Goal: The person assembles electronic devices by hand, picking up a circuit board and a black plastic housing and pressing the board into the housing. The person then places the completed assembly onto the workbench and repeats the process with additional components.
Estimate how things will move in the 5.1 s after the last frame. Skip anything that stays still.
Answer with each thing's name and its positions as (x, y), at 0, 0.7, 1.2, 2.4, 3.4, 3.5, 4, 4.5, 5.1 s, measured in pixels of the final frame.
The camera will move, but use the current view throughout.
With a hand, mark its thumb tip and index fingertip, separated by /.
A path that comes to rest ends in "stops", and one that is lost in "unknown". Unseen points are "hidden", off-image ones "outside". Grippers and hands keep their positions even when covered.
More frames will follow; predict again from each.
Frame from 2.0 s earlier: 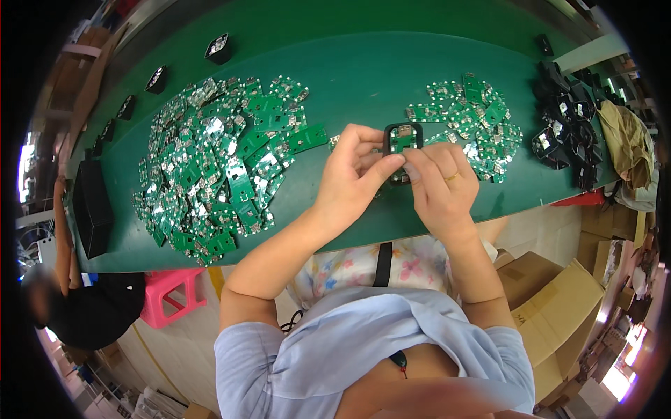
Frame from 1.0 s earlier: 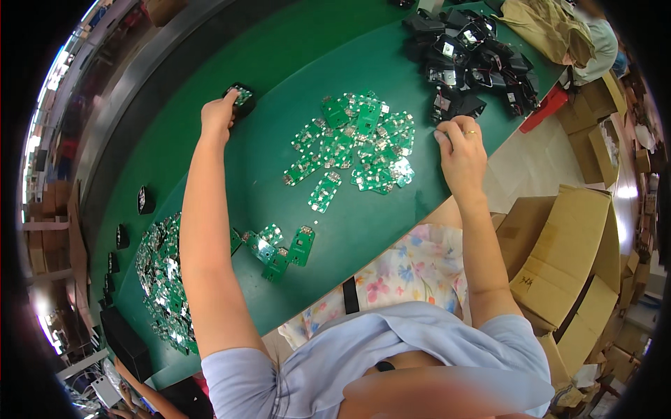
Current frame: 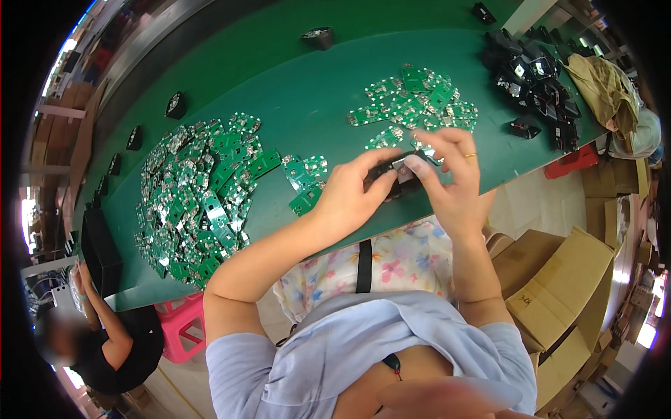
black plastic housing: (398, 174) (355, 164) (358, 159) (356, 160) (339, 160) (340, 160) (343, 176) (345, 166) (339, 169)
green circuit board: hidden hidden (418, 79) (368, 135) (361, 151) (362, 153) (370, 180) (361, 167) (358, 167)
left hand: (392, 169)/(397, 150) (360, 165)/(361, 145) (351, 157)/(358, 137) (354, 158)/(352, 135) (354, 166)/(359, 157) (358, 167)/(361, 160) (362, 164)/(362, 155) (355, 162)/(351, 137) (357, 163)/(350, 141)
right hand: (420, 153)/(428, 132) (386, 151)/(392, 145) (415, 82)/(429, 68) (391, 136)/(392, 120) (377, 160)/(378, 154) (379, 161)/(378, 155) (376, 165)/(377, 158) (383, 166)/(378, 159) (383, 168)/(377, 158)

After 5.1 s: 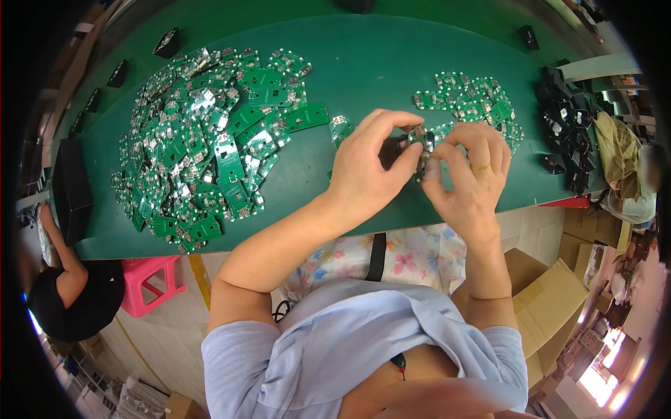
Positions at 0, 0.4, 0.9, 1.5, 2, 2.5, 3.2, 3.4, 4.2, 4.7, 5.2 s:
black plastic housing: (404, 150) (402, 150) (400, 150) (400, 150) (400, 149) (399, 148) (404, 146) (409, 151) (420, 144) (410, 139) (414, 146)
green circuit board: (418, 153) (418, 152) (415, 152) (416, 155) (415, 154) (414, 154) (418, 150) (419, 153) (423, 146) (442, 152) (419, 168)
left hand: (419, 148)/(418, 123) (411, 148)/(419, 123) (410, 148)/(419, 128) (412, 145)/(413, 126) (412, 146)/(414, 125) (412, 145)/(414, 124) (414, 143)/(413, 121) (416, 147)/(422, 124) (416, 144)/(416, 108) (405, 148)/(410, 116) (416, 147)/(412, 137)
right hand: (440, 161)/(444, 151) (439, 160)/(440, 149) (432, 164)/(431, 151) (438, 159)/(441, 151) (437, 158)/(438, 147) (435, 160)/(437, 147) (431, 156)/(438, 138) (433, 151)/(431, 130) (436, 141)/(436, 129) (463, 159)/(479, 147) (426, 175)/(428, 165)

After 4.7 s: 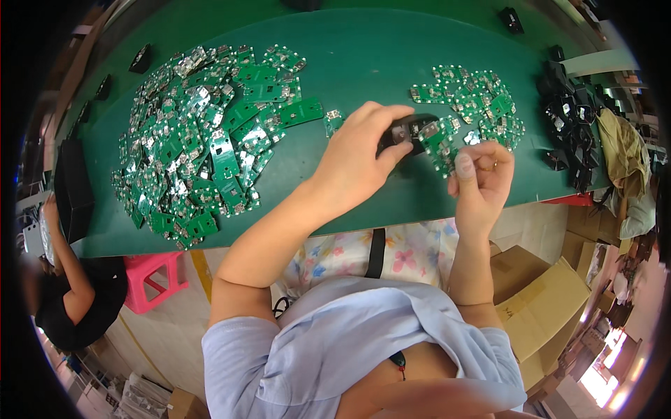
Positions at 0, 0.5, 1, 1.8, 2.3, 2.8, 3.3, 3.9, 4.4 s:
black plastic housing: (407, 134) (411, 142) (427, 145) (429, 139) outside outside stops
green circuit board: (439, 148) (416, 164) (427, 145) (431, 135) outside outside stops
black plastic housing: hidden hidden hidden hidden (551, 115) (507, 115) (427, 155) (422, 188) (399, 134)
left hand: (402, 144)/(406, 110) (412, 142)/(409, 132) (423, 144)/(411, 132) (436, 137)/(433, 110) outside (495, 113)/(480, 87) (427, 135)/(431, 148) (422, 163)/(423, 167) (398, 116)/(405, 110)
right hand: (461, 154)/(477, 142) (423, 171)/(425, 161) (436, 154)/(439, 145) (440, 152)/(452, 118) (541, 124)/(565, 109) (499, 128)/(534, 114) (432, 178)/(442, 158) (450, 183)/(458, 173) (448, 103)/(448, 88)

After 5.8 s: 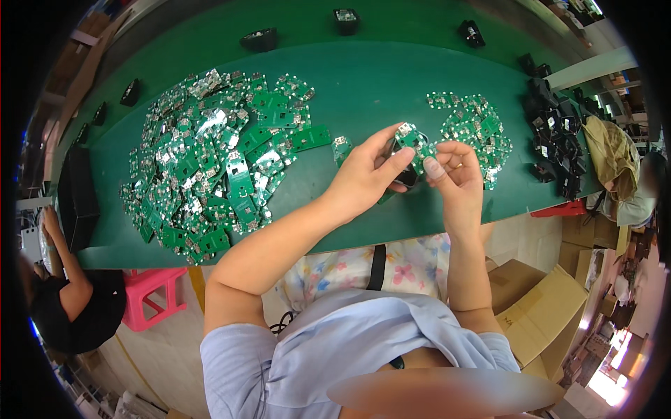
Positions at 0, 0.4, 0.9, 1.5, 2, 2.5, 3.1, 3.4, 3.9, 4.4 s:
black plastic housing: (403, 162) (397, 175) (402, 147) (399, 169) (401, 163) (403, 163) (411, 161) (403, 158) (400, 148) (393, 160)
green circuit board: (417, 147) (411, 166) (419, 148) (415, 179) (416, 165) (417, 163) (419, 163) (412, 159) (405, 154) (388, 182)
left hand: (410, 151)/(409, 128) (409, 166)/(410, 140) (407, 164)/(417, 158) (416, 173)/(416, 156) (406, 165)/(412, 138) (406, 162)/(415, 134) (409, 168)/(417, 136) (403, 163)/(410, 134) (401, 157)/(398, 118) (402, 167)/(401, 151)
right hand: (430, 160)/(440, 146) (421, 161)/(426, 144) (432, 167)/(433, 157) (425, 168)/(432, 162) (433, 175)/(438, 169) (434, 174)/(436, 164) (436, 169)/(442, 148) (423, 163)/(423, 146) (423, 155)/(427, 137) (402, 195)/(401, 183)

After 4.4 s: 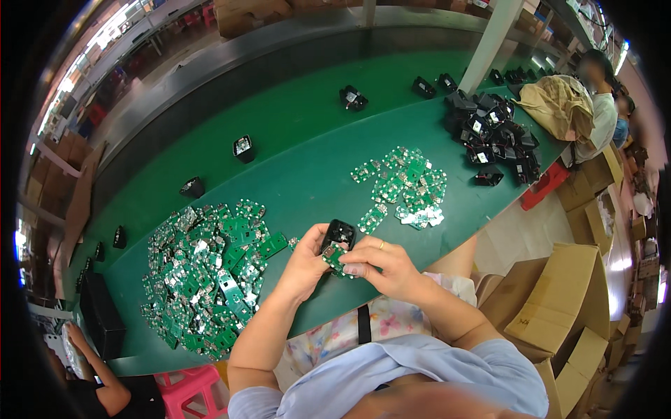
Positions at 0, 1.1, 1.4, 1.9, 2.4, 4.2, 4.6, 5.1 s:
black plastic housing: (338, 241) (326, 236) (329, 222) (326, 145) (289, 125) (254, 142) stops
green circuit board: (338, 260) (325, 234) (327, 218) (325, 143) (289, 121) (252, 138) stops
black plastic housing: (353, 98) (353, 98) (353, 98) (353, 98) (342, 108) (340, 234) (348, 238) (337, 227)
green circuit board: hidden (363, 172) (363, 172) (363, 172) (363, 172) (357, 186) (351, 207) (370, 197)
left hand: (346, 243)/(343, 230) (347, 238)/(333, 221) (344, 228)/(331, 214) (327, 151)/(322, 144) (288, 119)/(280, 123) (337, 228)/(342, 215) (346, 232)/(353, 221) (334, 222)/(341, 215)
right hand: (350, 266)/(344, 258) (360, 236)/(353, 227) (359, 229)/(350, 216) (336, 159)/(332, 134) (353, 105)/(357, 108) (368, 178)/(365, 172) (355, 205)/(346, 191) (375, 204)/(374, 181)

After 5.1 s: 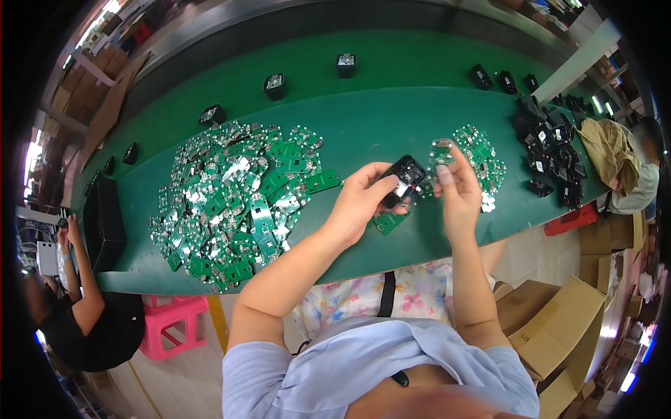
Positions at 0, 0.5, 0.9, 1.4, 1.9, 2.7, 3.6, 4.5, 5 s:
green circuit board: (439, 162) (416, 193) (419, 188) (419, 187) (412, 184) (412, 200) (408, 188) (409, 183) (409, 182)
left hand: (396, 175)/(403, 171) (393, 174)/(401, 171) (395, 176)/(402, 173) (395, 178)/(401, 172) (402, 178)/(404, 171) (408, 189)/(415, 180) (403, 189)/(404, 169) stops
right hand: (439, 171)/(444, 149) (429, 207)/(434, 179) (432, 200)/(442, 170) (433, 198)/(442, 170) (427, 192)/(435, 169) (426, 191)/(431, 186) (428, 195)/(430, 190) (427, 194)/(426, 188) (428, 200)/(424, 191)

